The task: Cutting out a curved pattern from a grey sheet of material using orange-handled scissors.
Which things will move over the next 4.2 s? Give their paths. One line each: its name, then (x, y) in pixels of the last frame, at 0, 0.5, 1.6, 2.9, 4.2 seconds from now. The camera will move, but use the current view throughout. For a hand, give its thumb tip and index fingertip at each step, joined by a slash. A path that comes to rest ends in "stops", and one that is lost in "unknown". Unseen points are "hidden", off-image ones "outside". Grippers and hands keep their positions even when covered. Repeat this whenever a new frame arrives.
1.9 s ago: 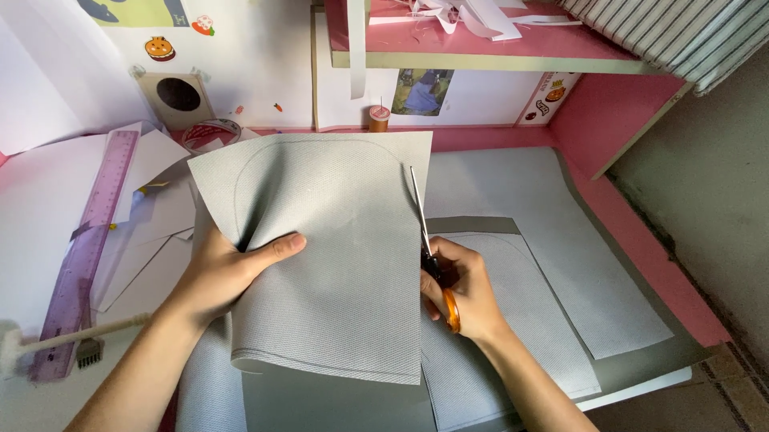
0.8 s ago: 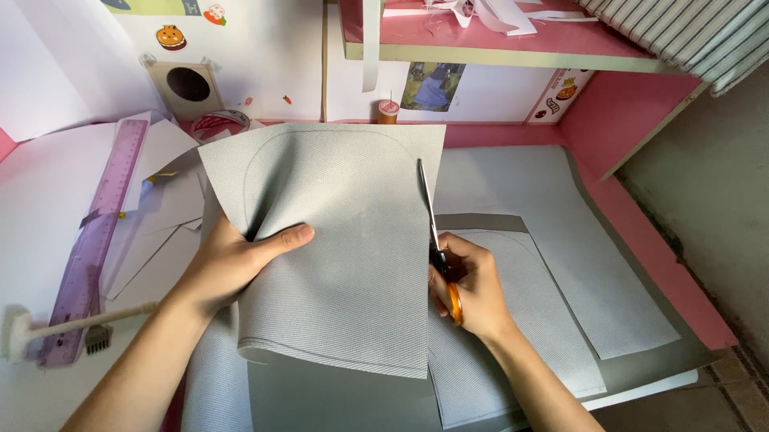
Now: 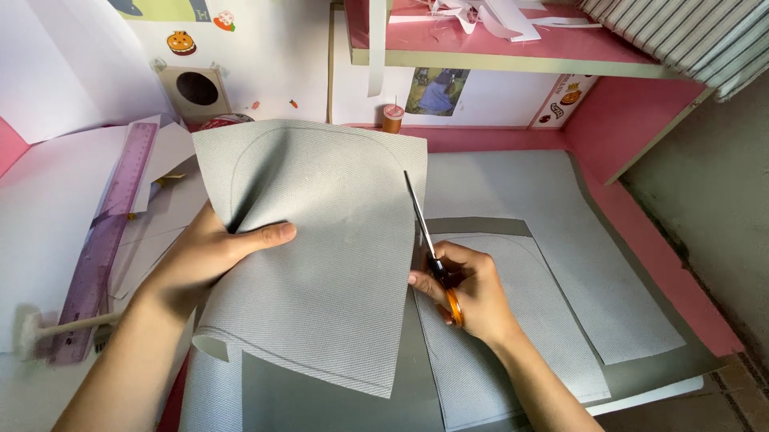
grey fabric piece with a traced curve: (315, 250) (313, 258) (336, 265) (328, 267) (297, 268)
left hand: (289, 237)/(289, 185) (294, 245)/(286, 189) (313, 235)/(307, 189) (304, 232)/(303, 197) (277, 231)/(279, 193)
right hand: (412, 271)/(423, 273) (416, 280)/(420, 281) (421, 273)/(424, 272) (416, 277)/(421, 275) (401, 283)/(413, 290)

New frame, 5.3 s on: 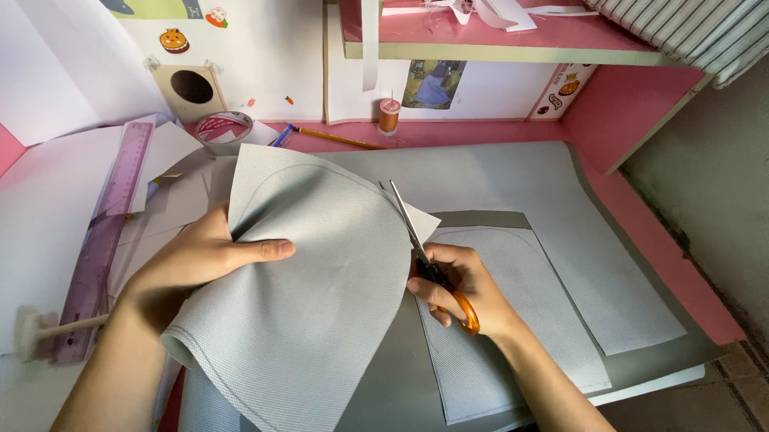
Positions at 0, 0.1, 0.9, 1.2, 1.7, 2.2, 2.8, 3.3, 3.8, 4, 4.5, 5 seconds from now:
grey fabric piece with a traced curve: (305, 276) (305, 276) (293, 280) (288, 283) (279, 286) (284, 290) (285, 293) (277, 296) (274, 298) (278, 296) (291, 309) (292, 311)
orange-handled scissors: (427, 264) (426, 264) (422, 270) (420, 271) (420, 277) (420, 279) (418, 277) (415, 279) stops
left hand: (286, 244)/(285, 190) (286, 244)/(285, 191) (280, 252)/(287, 216) (274, 256)/(282, 209) (269, 257)/(278, 224) (277, 263)/(286, 231) (276, 264)/(285, 231) (270, 267)/(279, 233) (267, 264)/(277, 235) (265, 255)/(266, 240) (302, 254)/(276, 242) (306, 251)/(280, 241)
right hand: (409, 286)/(409, 284) (409, 287)/(409, 285) (404, 288)/(424, 298) (402, 289)/(417, 298) (403, 304)/(422, 302) (406, 302)/(416, 304) (405, 302)/(403, 296) (407, 299)/(406, 292) (406, 310)/(405, 302) stops

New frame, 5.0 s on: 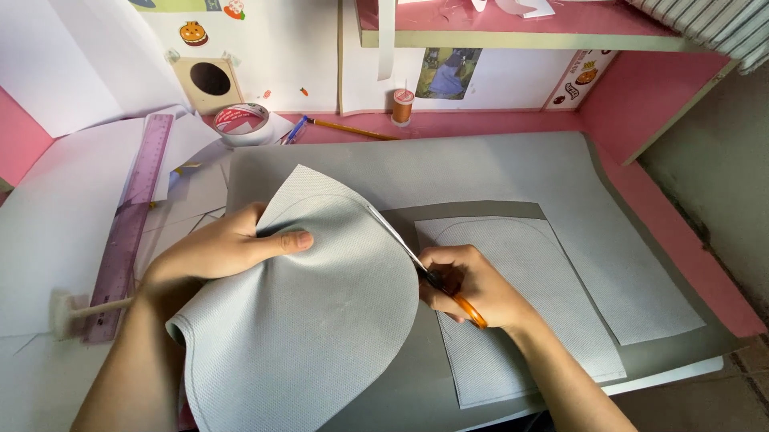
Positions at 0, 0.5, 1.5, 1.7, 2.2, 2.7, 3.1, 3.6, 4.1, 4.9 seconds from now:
left hand: (324, 237)/(297, 228) (321, 231)/(304, 247) (320, 223)/(300, 246) (318, 221)/(300, 244) (315, 224)/(303, 245) (312, 224)/(305, 245) (308, 223)/(305, 243) (311, 224)/(313, 243) (313, 230)/(322, 247) (322, 242)/(312, 261)

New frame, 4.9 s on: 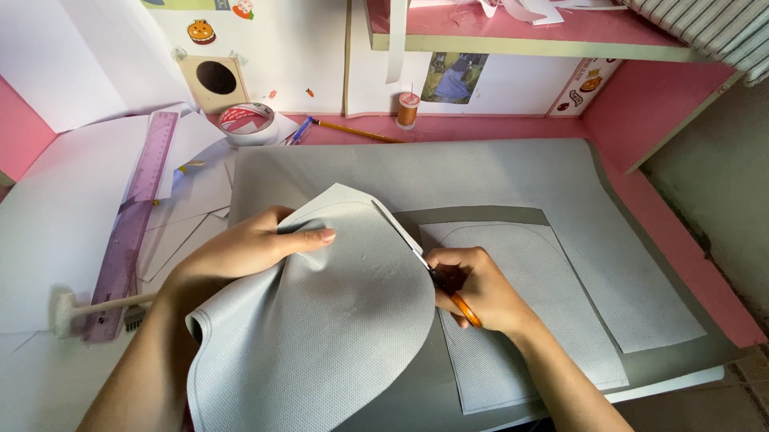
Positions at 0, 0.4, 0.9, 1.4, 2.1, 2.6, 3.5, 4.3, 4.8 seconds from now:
grey fabric piece with a traced curve: (322, 310) (325, 309) (402, 210) (365, 180) (336, 186) (307, 190) (307, 183) (344, 198) (350, 201)
orange-handled scissors: (433, 274) (433, 272) (495, 229) (485, 233) (471, 234) (458, 241) (448, 250) (456, 242) (462, 240)
left hand: (329, 244)/(318, 263) (330, 242)/(307, 264) (200, 243)/(322, 193) (279, 169)/(278, 159) (291, 171)/(272, 152) (264, 157)/(251, 159) (278, 155)/(255, 164) (323, 175)/(304, 202) (322, 174)/(304, 201)
right hand: (420, 298)/(419, 288) (425, 298)/(419, 285) (465, 248)/(469, 254) (464, 257)/(465, 260) (452, 253)/(450, 252) (440, 260)/(443, 270) (433, 273)/(430, 273) (436, 256)/(438, 253) (439, 252)/(442, 251)

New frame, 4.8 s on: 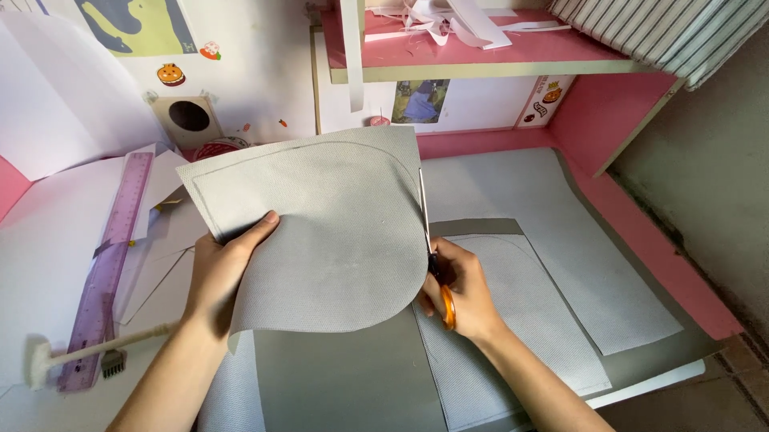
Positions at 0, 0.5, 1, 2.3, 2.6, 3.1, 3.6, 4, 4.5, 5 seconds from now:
grey fabric piece with a traced curve: (320, 229) (320, 229) (320, 228) (284, 232) (296, 232) (313, 237) (306, 239) (287, 241) stops
left hand: (290, 205)/(275, 233) (289, 205)/(275, 229) (287, 206)/(273, 230) (249, 203)/(236, 212) (258, 204)/(245, 208) (271, 208)/(261, 211) (266, 208)/(255, 204) (244, 209)/(234, 199) (241, 213)/(232, 197) (246, 218)/(238, 198)
right hand: (410, 272)/(413, 270) (412, 272)/(414, 268) (414, 271)/(414, 267) (410, 281)/(410, 289) (408, 276)/(412, 280) (413, 271)/(416, 272) (413, 268)/(416, 269) (407, 277)/(412, 276) (402, 273)/(416, 284) (410, 278)/(428, 291)

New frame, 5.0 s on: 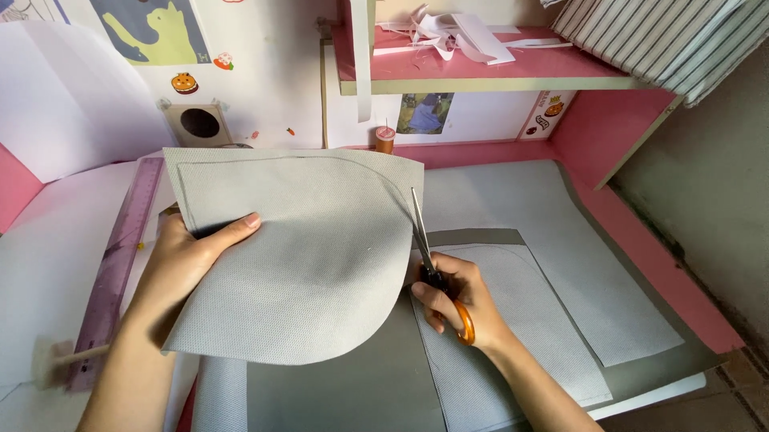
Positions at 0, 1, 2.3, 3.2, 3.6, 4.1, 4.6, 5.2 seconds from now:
grey fabric piece with a traced curve: (293, 248) (296, 260) (275, 264) (264, 267) (257, 269) (261, 273) (273, 286) (268, 288)
orange-handled scissors: (430, 271) (429, 269) (421, 276) (421, 280) (418, 283) (418, 291) (415, 292) (413, 296)
left hand: (256, 222)/(247, 203) (261, 229)/(253, 205) (245, 231)/(243, 219) (238, 235)/(206, 224) (233, 240)/(214, 231) (241, 242)/(225, 218) (263, 259)/(256, 249) (257, 261)/(259, 245)
right hand: (414, 284)/(431, 297) (409, 284)/(410, 284) (401, 294)/(415, 299) (404, 301)/(423, 305) (405, 305)/(422, 310) (413, 321)/(382, 286) (406, 320)/(417, 319) (399, 315)/(402, 317)

